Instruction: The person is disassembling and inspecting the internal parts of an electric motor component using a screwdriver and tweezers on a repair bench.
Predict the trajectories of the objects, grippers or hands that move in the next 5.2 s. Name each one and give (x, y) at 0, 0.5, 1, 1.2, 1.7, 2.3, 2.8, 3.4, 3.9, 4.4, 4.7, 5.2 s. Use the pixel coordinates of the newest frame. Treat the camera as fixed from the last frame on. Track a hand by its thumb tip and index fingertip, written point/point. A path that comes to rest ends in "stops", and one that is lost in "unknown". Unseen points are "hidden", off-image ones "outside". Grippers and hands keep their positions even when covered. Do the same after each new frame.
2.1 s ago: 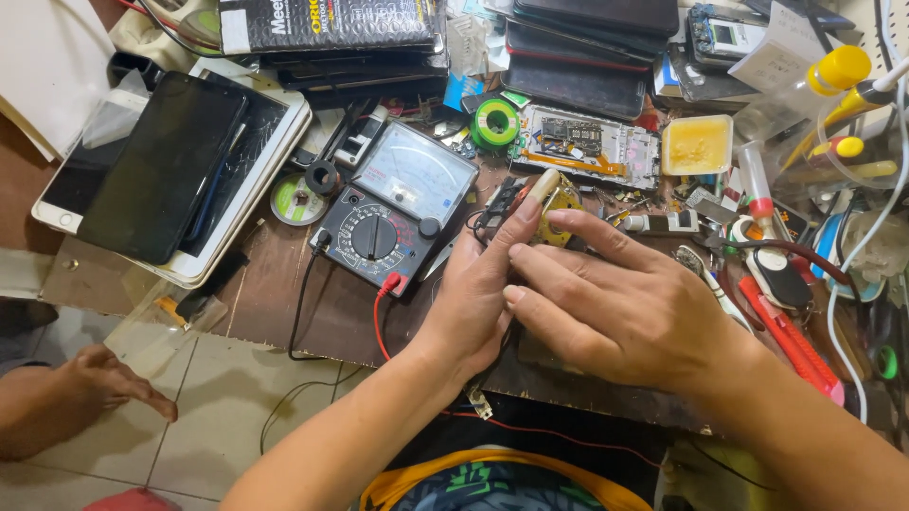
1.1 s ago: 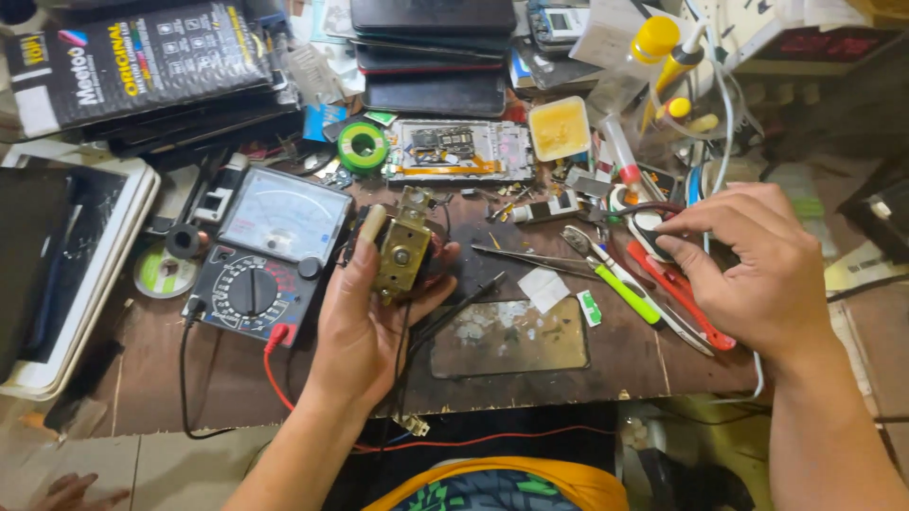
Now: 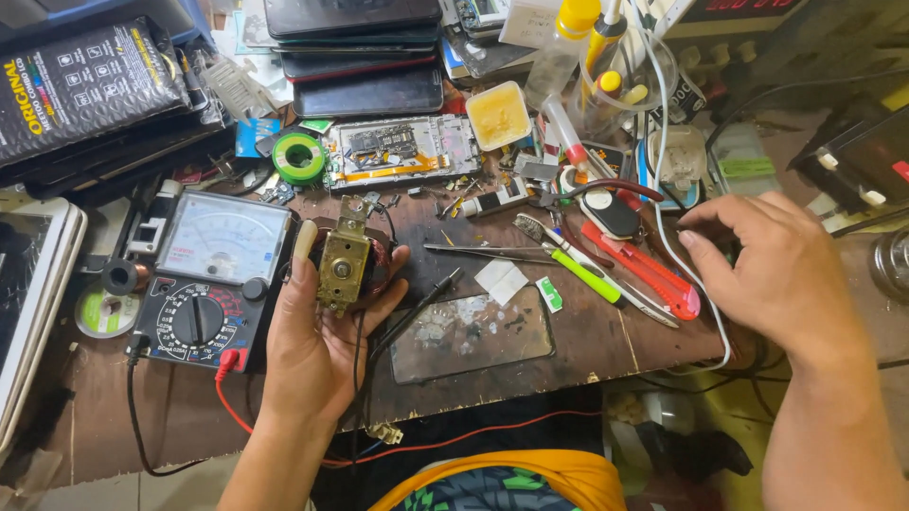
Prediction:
small electric motor with brass bracket and copper coil: (344, 267) (346, 268) (346, 270) (353, 267) (360, 280) stops
screwdriver with amber handle and red collar: hidden (680, 235) (755, 192) (717, 236) (527, 301) (528, 299) (525, 303) (522, 296) (527, 291) (530, 292) (532, 289) (525, 287)
left hand: (302, 263)/(340, 230) (306, 265)/(344, 228) (319, 299)/(343, 237) (366, 293)/(346, 241) (406, 311)/(347, 241) (407, 313)/(347, 243) (417, 313)/(340, 240) stops
right hand: (692, 240)/(694, 226) (675, 254)/(684, 212) (739, 256)/(731, 227) (710, 285)/(701, 262) (590, 355)/(603, 329) (595, 355)/(589, 319) (590, 362)/(605, 329) (594, 348)/(630, 330) (583, 377)/(626, 255) (598, 334)/(621, 294) (584, 341)/(625, 294) (586, 368)/(612, 253)

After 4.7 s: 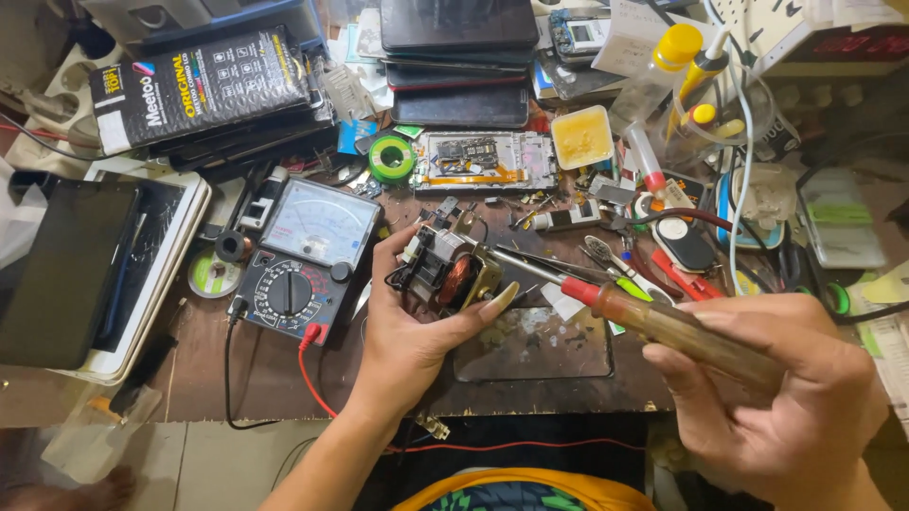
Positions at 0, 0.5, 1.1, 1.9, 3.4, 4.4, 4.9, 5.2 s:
small electric motor with brass bracket and copper coil: (443, 275) (441, 270) (439, 278) (434, 278) (420, 264) (431, 264) stops
screwdriver with amber handle and red collar: (608, 301) (605, 297) (608, 322) (593, 328) (646, 304) (544, 355) (547, 353) (538, 352)
left hand: (493, 311)/(428, 233) (493, 309)/(428, 234) (497, 317)/(416, 229) (496, 315)/(414, 232) (470, 293)/(401, 232) (421, 256)/(412, 235) (425, 256)/(411, 232) (421, 252)/(414, 227)
right hand: (656, 358)/(706, 317) (664, 382)/(698, 275) (660, 363)/(670, 325) (620, 358)/(612, 321) (669, 346)/(688, 293) (570, 378)/(559, 349) (572, 383)/(568, 349) (564, 393)/(575, 365)

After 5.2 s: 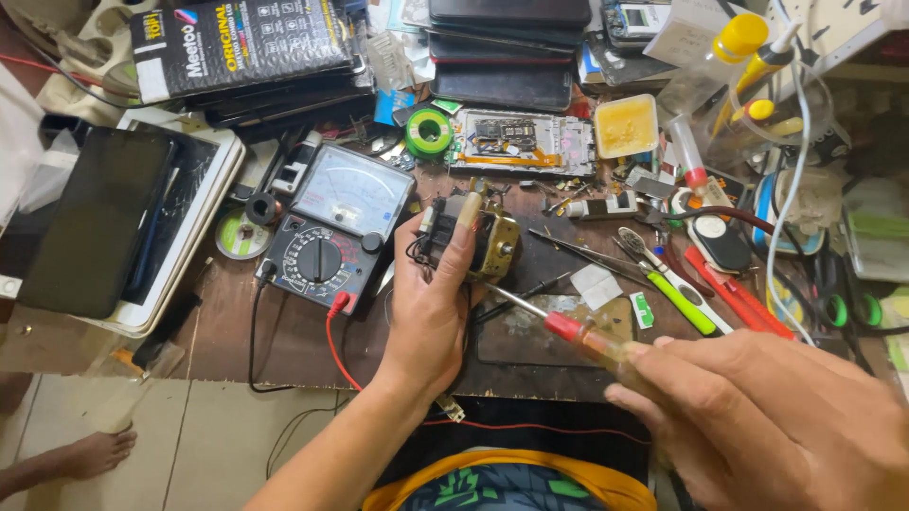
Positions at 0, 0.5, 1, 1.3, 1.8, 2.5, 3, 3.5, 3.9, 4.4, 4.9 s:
screwdriver with amber handle and red collar: (585, 336) (605, 337) (601, 345) (597, 331) (586, 335) (586, 333) (580, 324) stops
right hand: (609, 379)/(625, 352) (603, 397)/(635, 323) (641, 369)/(616, 346) (596, 401)/(620, 297) (644, 358)/(593, 333) (612, 366)/(617, 332) (647, 337)/(617, 329) (586, 378)/(614, 301) (579, 395)/(598, 282) (651, 350)/(610, 333) (640, 357)/(623, 325)

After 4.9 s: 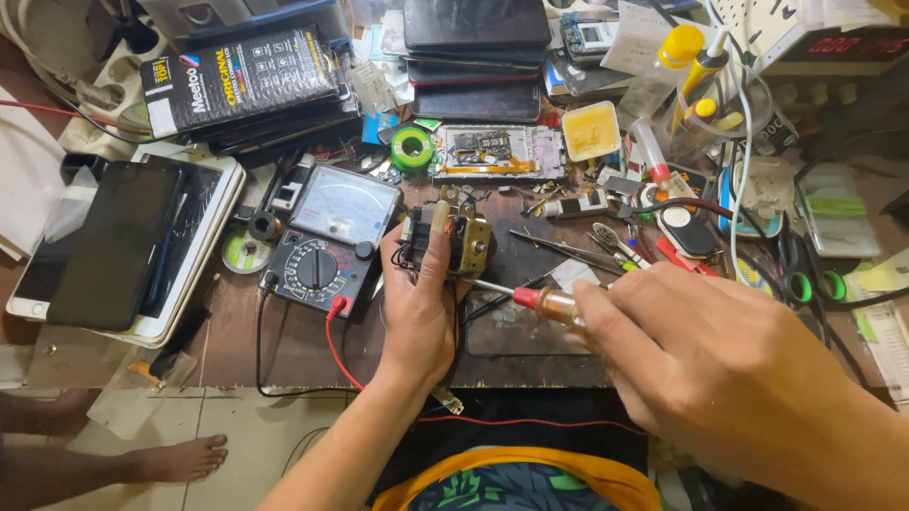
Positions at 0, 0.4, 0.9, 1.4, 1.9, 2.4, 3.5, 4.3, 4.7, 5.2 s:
small electric motor with brass bracket and copper coil: (445, 241) (445, 242) (448, 243) (448, 243) (447, 245) (448, 247) (456, 254) (460, 257) (462, 263) (466, 267)
screwdriver with amber handle and red collar: (543, 301) (544, 302) (549, 307) (547, 303) (550, 308) (549, 305) (597, 265) (605, 279) (616, 290) (622, 303)
left hand: (438, 234)/(426, 214) (438, 234)/(428, 214) (439, 235)/(427, 216) (441, 234)/(428, 219) (439, 236)/(425, 215) (444, 238)/(426, 217) (508, 283)/(440, 223) (517, 282)/(441, 216) (516, 290)/(438, 215) (519, 302)/(440, 217)
right hand: (601, 324)/(584, 297) (564, 344)/(580, 288) (565, 372)/(554, 279) (596, 312)/(554, 302) (563, 352)/(571, 290) (559, 361)/(571, 283) (616, 292)/(622, 259) (628, 298)/(636, 283) (621, 318)/(641, 297) (622, 325)/(638, 295)

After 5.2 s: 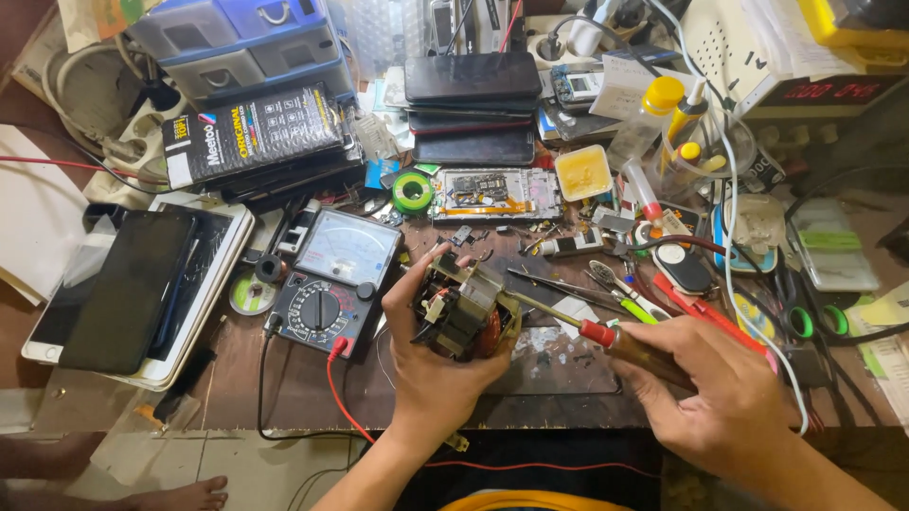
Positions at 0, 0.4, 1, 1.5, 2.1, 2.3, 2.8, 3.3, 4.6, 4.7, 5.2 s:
small electric motor with brass bracket and copper coil: (460, 308) (462, 307) (448, 296) (439, 287) (445, 291) stops
screwdriver with amber handle and red collar: (615, 341) (610, 353) (629, 346) (553, 368) (550, 362) (549, 366) (555, 369) (555, 370) (548, 370) (546, 372) (574, 382)
left hand: (513, 341)/(434, 261) (508, 337)/(434, 262) (505, 329)/(423, 259) (403, 283)/(414, 250) (418, 284)/(417, 262) (430, 285)/(419, 258) stops
right hand: (616, 364)/(630, 333) (619, 379)/(613, 350) (646, 382)/(647, 337) (576, 394)/(563, 361) (580, 390)/(559, 358) (568, 398)/(554, 365) (564, 435)/(572, 363) (569, 383)/(559, 363) (558, 394)/(550, 349) (558, 400)/(551, 353) (585, 410)/(576, 376)

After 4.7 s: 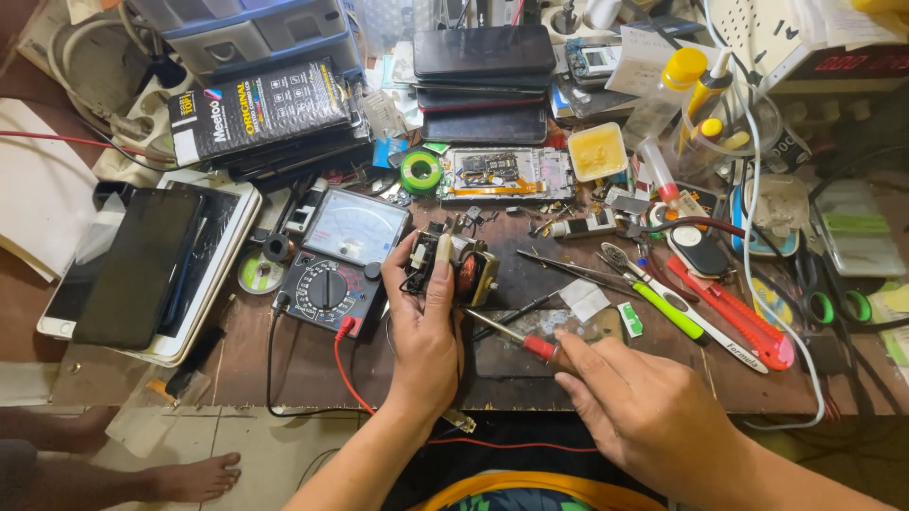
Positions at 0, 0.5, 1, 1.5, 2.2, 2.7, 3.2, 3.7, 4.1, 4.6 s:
small electric motor with brass bracket and copper coil: (452, 270) (457, 270) (460, 281) (461, 282) (470, 284) (468, 287) (500, 308) (493, 287) (482, 286) (483, 276)
screwdriver with amber handle and red collar: (555, 353) (584, 364) (616, 318) (606, 318) (609, 327) (634, 324) (676, 302) (696, 269) (684, 273) (686, 273)
left hand: (440, 267)/(422, 238) (444, 268)/(427, 237) (511, 318)/(440, 244) (515, 308)/(442, 243) (527, 312)/(447, 248) (524, 311)/(446, 250) (551, 350)/(481, 251) (511, 315)/(489, 232) (498, 323)/(490, 238) (493, 319)/(481, 226)
right hand: (567, 382)/(560, 334) (595, 391)/(586, 357) (626, 346)/(626, 299) (615, 347)/(614, 300) (613, 350)/(616, 306) (631, 349)/(642, 308) (671, 327)/(679, 285) (693, 289)/(711, 259) (682, 292)/(697, 264) (677, 289)/(702, 266)

